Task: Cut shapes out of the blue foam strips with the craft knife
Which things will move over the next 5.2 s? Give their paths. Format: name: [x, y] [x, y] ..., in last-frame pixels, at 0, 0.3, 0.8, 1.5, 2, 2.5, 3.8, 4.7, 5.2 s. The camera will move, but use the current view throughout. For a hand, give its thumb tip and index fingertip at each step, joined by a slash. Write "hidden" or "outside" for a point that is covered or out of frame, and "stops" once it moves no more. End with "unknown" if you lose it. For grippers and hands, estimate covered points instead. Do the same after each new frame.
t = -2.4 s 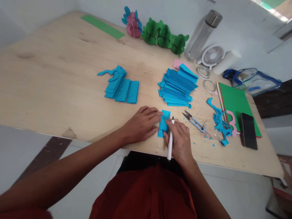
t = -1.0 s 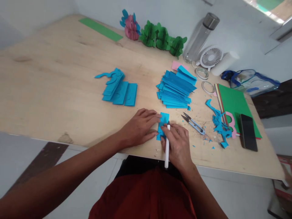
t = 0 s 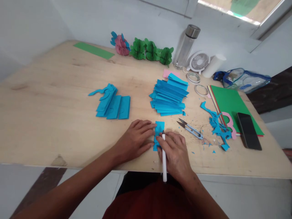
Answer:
white pen: [164, 157] [164, 157] [164, 157] [164, 157] [165, 156] [165, 156] [176, 124] [173, 127] [173, 127]
right hand: [159, 146]/[154, 138] [159, 146]/[155, 138] [160, 146]/[155, 138] [160, 147]/[154, 137] [160, 147]/[155, 138] [160, 147]/[155, 138] [163, 120]/[164, 122] [162, 120]/[160, 118] [163, 120]/[160, 119]

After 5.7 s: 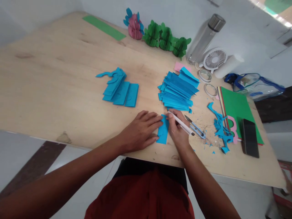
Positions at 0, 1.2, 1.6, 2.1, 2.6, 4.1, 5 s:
white pen: [181, 122] [172, 146] [172, 145] [171, 146] stops
right hand: [170, 114]/[167, 112] [165, 143]/[165, 128] [165, 144]/[165, 127] [165, 144]/[165, 128] [164, 143]/[162, 130] stops

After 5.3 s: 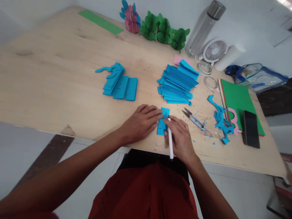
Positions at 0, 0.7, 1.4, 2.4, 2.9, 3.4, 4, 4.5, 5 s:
left hand: [156, 124]/[163, 118] [157, 124]/[163, 119] [156, 124]/[163, 118] [157, 128]/[163, 119] [158, 130]/[163, 119] [158, 130]/[164, 119] [157, 130]/[163, 117] [155, 125]/[162, 118] [155, 127]/[162, 119]

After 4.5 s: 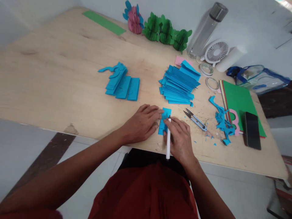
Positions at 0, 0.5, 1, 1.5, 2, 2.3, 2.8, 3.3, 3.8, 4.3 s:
white pen: [169, 138] [168, 138] [168, 138] [169, 139] [175, 138] [189, 119] [182, 110] [180, 111] [181, 113] [184, 118]
right hand: [167, 132]/[162, 122] [166, 132]/[162, 121] [167, 132]/[162, 122] [167, 132]/[162, 122] [169, 130]/[166, 120] [176, 113]/[172, 110] [170, 106]/[170, 108] [169, 107]/[168, 109] [171, 109]/[169, 111] [173, 114]/[171, 116]

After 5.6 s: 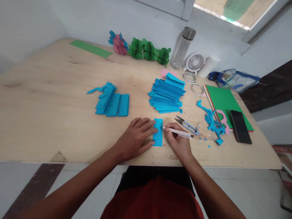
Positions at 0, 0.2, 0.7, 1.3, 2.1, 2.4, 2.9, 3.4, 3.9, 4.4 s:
white pen: [177, 132] [178, 134] [177, 137] [177, 138] [179, 131] [178, 132] [178, 133] [180, 137] [181, 142] [181, 144]
right hand: [166, 129]/[164, 130] [167, 131]/[165, 133] [167, 133]/[164, 134] [165, 135]/[163, 137] [166, 131]/[165, 133] [166, 132]/[165, 134] [166, 133]/[165, 134] [168, 135]/[167, 137] [168, 139]/[167, 141] [169, 140]/[167, 143]

